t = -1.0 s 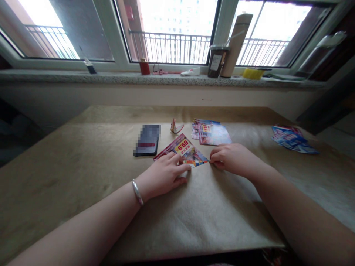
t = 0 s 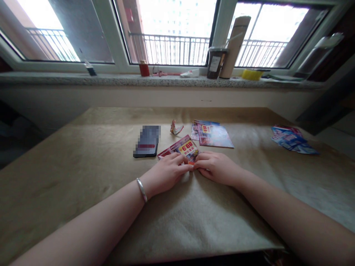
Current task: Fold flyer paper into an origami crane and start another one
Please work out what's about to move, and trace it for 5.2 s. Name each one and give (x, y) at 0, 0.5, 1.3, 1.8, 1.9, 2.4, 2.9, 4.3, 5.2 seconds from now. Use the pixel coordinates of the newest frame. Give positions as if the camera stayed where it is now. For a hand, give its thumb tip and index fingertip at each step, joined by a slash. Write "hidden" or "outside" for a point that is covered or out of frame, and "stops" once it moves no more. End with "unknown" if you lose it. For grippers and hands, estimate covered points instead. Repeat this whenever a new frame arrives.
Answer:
folded colorful flyer paper: (183, 151) (183, 151) (183, 153) (182, 153) (182, 153) (183, 153) (183, 153) (184, 153) (190, 162)
left hand: (185, 170)/(194, 170) (187, 171)/(190, 170) (181, 171)/(179, 174) (176, 172)/(175, 175) (175, 172)/(176, 174) (174, 174)/(177, 176) (172, 173)/(170, 179) (177, 173)/(183, 166) (178, 169)/(187, 168)
right hand: (200, 169)/(195, 171) (199, 168)/(195, 172) (201, 168)/(196, 172) (201, 169)/(196, 172) (201, 169)/(196, 172) (202, 168)/(197, 172) (202, 170)/(197, 171) (203, 164)/(197, 164) (202, 163)/(193, 154)

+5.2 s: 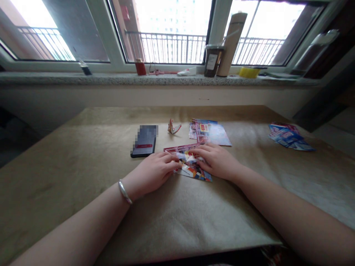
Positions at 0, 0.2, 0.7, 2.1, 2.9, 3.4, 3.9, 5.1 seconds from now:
left hand: (174, 169)/(183, 168) (172, 168)/(180, 167) (177, 170)/(180, 159) (179, 174)/(184, 171) (180, 172)/(182, 168) (181, 171)/(187, 168) (180, 171)/(184, 173) (180, 174)/(185, 172)
right hand: (199, 162)/(189, 153) (199, 161)/(190, 156) (197, 167)/(189, 165) (197, 169)/(193, 170) (196, 164)/(193, 164) (196, 162)/(195, 165) (195, 161)/(200, 164) (199, 158)/(200, 160)

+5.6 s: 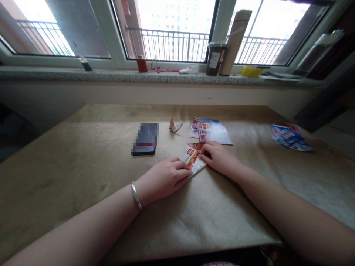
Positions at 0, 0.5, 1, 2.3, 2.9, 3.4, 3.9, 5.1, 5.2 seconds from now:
folded colorful flyer paper: (194, 159) (194, 159) (194, 159) (192, 154) stops
left hand: (189, 178)/(192, 177) (188, 176)/(196, 173) (188, 181)/(194, 174) (183, 172)/(191, 168) (183, 173)/(192, 167) (176, 174)/(178, 176) (175, 175)/(181, 175) (176, 169)/(179, 166) (177, 170)/(181, 164)
right hand: (200, 155)/(203, 157) (202, 155)/(204, 158) (200, 158)/(199, 156) (198, 162)/(198, 160) (195, 168)/(189, 166) (196, 166)/(190, 166) (196, 167)/(191, 167) (201, 157)/(195, 144) (201, 157)/(195, 143)

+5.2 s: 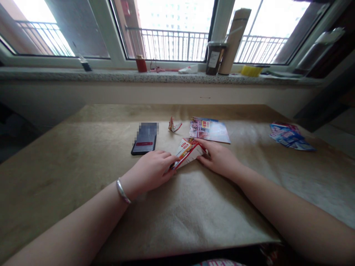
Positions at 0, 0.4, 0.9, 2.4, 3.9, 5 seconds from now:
left hand: (175, 169)/(179, 164) (176, 169)/(178, 168) (176, 167)/(179, 166) (180, 172)/(187, 171) (179, 173)/(186, 172) (180, 174)/(183, 176)
right hand: (200, 157)/(194, 142) (199, 160)/(196, 159) (197, 160)/(196, 160) (202, 155)/(202, 154) (192, 162)/(196, 162) (191, 162)/(196, 161)

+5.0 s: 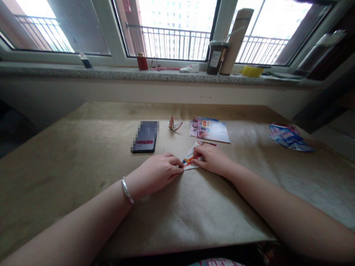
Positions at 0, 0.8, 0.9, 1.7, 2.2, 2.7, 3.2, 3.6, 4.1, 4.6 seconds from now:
left hand: (181, 172)/(184, 174) (178, 171)/(180, 171) (178, 170)/(179, 170) (181, 170)/(181, 169) (177, 174)/(179, 175) (181, 175)/(180, 175) (182, 175)/(181, 173) (181, 175)/(180, 174) (177, 175)/(174, 179) (176, 174)/(175, 177)
right hand: (192, 161)/(196, 160) (192, 161)/(197, 160) (193, 160)/(197, 159) (186, 168)/(191, 166) (188, 166)/(193, 165) (191, 161)/(196, 161) stops

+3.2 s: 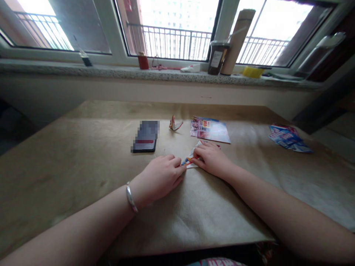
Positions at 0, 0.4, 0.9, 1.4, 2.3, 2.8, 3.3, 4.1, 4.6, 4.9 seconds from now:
folded colorful flyer paper: (195, 154) (194, 154) (195, 154) (195, 155) (195, 155) (195, 155) (197, 155) (192, 158) (191, 160) (187, 164)
left hand: (183, 175)/(182, 173) (183, 175)/(181, 174) (178, 175)/(176, 179) (177, 174)/(176, 177) (185, 177)/(193, 170) (186, 177)/(193, 169) (185, 174)/(189, 172) (182, 171)/(186, 171) (180, 171)/(188, 167) (181, 170)/(183, 169)
right hand: (190, 161)/(196, 160) (190, 161)/(196, 160) (191, 161)/(196, 160) (192, 161)/(197, 161) (191, 160)/(197, 160) (192, 160)/(197, 160) (200, 158)/(201, 158) (194, 161)/(197, 160) (198, 160)/(197, 156) (197, 159)/(193, 154)

